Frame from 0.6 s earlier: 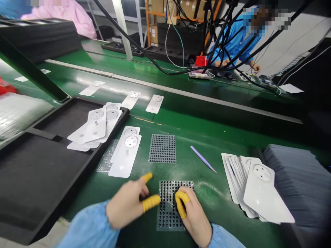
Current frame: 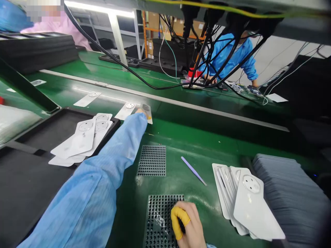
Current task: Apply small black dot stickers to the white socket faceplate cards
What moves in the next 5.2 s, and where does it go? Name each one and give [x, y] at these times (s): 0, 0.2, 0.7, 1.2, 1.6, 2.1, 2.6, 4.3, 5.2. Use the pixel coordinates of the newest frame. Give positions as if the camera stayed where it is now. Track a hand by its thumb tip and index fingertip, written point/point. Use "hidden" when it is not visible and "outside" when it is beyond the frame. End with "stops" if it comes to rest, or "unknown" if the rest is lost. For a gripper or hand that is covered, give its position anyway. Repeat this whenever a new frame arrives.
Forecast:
black dot sticker sheet: [164, 222] [164, 222] [164, 222] [164, 222] [164, 222] [164, 222] [164, 221] [165, 213] [165, 213]
white faceplate card: [146, 114] [149, 121] [160, 230] [157, 230] [155, 223] [146, 236] [104, 227] [115, 223] [143, 231]
left hand: [153, 109]/[151, 107] [155, 126]/[153, 126] outside/[162, 240] outside/[168, 236] outside/[159, 234] [155, 235]/[156, 224] [112, 207]/[93, 183] [118, 221]/[111, 191] outside/[146, 243]
right hand: [178, 216]/[173, 212] [183, 212]/[179, 206] [172, 233]/[167, 220] [166, 239]/[162, 229] [158, 243]/[157, 217] [162, 230]/[162, 215] [176, 220]/[176, 206] [166, 217]/[165, 216] outside/[146, 229]

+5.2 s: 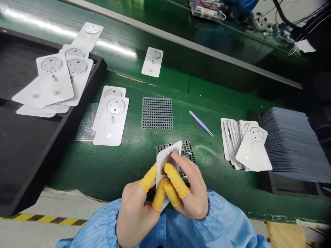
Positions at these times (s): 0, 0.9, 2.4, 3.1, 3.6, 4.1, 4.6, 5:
black dot sticker sheet: [177, 156] [177, 156] [177, 156] [177, 156] [187, 161] [174, 162] [173, 159] [171, 162]
white faceplate card: [167, 174] [169, 177] [196, 175] [262, 151] stops
white faceplate card: [153, 61] [153, 61] [153, 61] [178, 66] [150, 85] [168, 164] stops
left hand: [161, 184]/[165, 180] [161, 188]/[164, 187] [190, 181]/[192, 183] [185, 72]/[171, 62] [155, 107]/[145, 80] [173, 173]/[173, 166] [163, 175]/[168, 175] [155, 172]/[157, 164]
right hand: [169, 188]/[165, 170] [175, 196]/[168, 173] [196, 161]/[205, 151] [242, 157]/[253, 142] [200, 154]/[202, 150] [185, 167]/[184, 161] [179, 171]/[174, 163] [177, 160]/[173, 158]

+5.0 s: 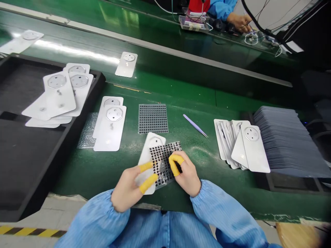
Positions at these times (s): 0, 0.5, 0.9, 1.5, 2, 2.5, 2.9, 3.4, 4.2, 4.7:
white faceplate card: [150, 163] [162, 175] [162, 174] [157, 169] [161, 183] [159, 182] [157, 179] [141, 171] [146, 169] [144, 167]
purple tweezers: [195, 125] [195, 125] [195, 125] [195, 125] [195, 125] [195, 125] [195, 125] [195, 125] [159, 159] [156, 160]
left hand: [153, 174]/[155, 167] [160, 187]/[155, 165] [161, 191]/[154, 167] [161, 185]/[150, 162] [167, 181]/[165, 172] [163, 176]/[164, 170] [162, 180]/[163, 172] [147, 163]/[144, 150] [136, 173]/[137, 178] [134, 171]/[139, 172]
right hand: [174, 162]/[169, 160] [174, 174]/[172, 165] [168, 190]/[164, 171] [164, 186]/[161, 162] [171, 174]/[171, 166] [169, 177]/[170, 167] [169, 180]/[173, 164] [189, 133]/[190, 124] [164, 164]/[155, 164] [157, 164]/[149, 161]

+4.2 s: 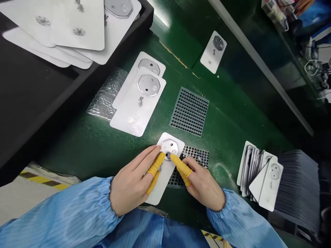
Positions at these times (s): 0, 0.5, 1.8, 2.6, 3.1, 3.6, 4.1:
white faceplate card: [163, 169] [163, 168] [159, 169] [146, 164] [151, 160] [148, 163] [149, 163]
purple tweezers: [181, 164] [176, 160] [178, 162] [157, 164] [159, 165] [161, 165] [163, 166]
left hand: [151, 172]/[151, 177] [151, 170]/[156, 171] [149, 168]/[158, 162] [133, 166]/[147, 166] [137, 171]/[154, 160] [141, 172]/[151, 168] [134, 171]/[127, 187]
right hand: [187, 172]/[175, 168] [182, 172]/[169, 161] [187, 175]/[174, 165] [165, 190]/[156, 170] [162, 186]/[156, 184] [166, 183]/[162, 195] [165, 186]/[159, 179]

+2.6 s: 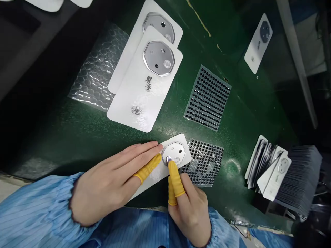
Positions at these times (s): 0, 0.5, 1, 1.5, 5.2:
white faceplate card: [158, 165] [162, 160] [157, 161] [160, 163] [172, 169]
white faceplate card: [259, 43] [259, 43] [259, 43] [259, 43] [223, 53]
left hand: [143, 170]/[158, 167] [148, 174]/[165, 160] [151, 174]/[161, 167] [143, 173]/[135, 191] [167, 177]/[179, 162]
right hand: [178, 192]/[168, 171] [176, 188]/[167, 184] [179, 184]/[174, 195] [178, 187]/[171, 179] [241, 63]/[235, 64]

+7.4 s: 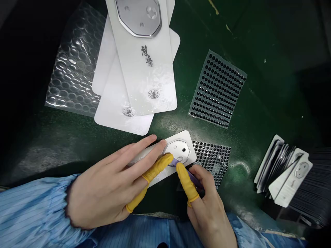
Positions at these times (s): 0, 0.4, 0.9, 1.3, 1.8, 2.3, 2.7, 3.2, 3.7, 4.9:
black dot sticker sheet: [208, 164] [208, 164] [208, 164] [215, 167] hidden [200, 172] [237, 199] [237, 192] [217, 179] outside
white faceplate card: [162, 159] [163, 159] [161, 160] [164, 170] hidden hidden [204, 229] [204, 229] [204, 229] [242, 245]
purple tweezers: [187, 173] [189, 176] [257, 140] [265, 141] stops
left hand: [141, 186]/[154, 177] [145, 180]/[168, 165] [153, 179]/[162, 156] [151, 173]/[171, 163] unknown
right hand: [187, 189]/[182, 168] [192, 188]/[177, 166] [262, 159]/[269, 139] [196, 162]/[187, 153] unknown

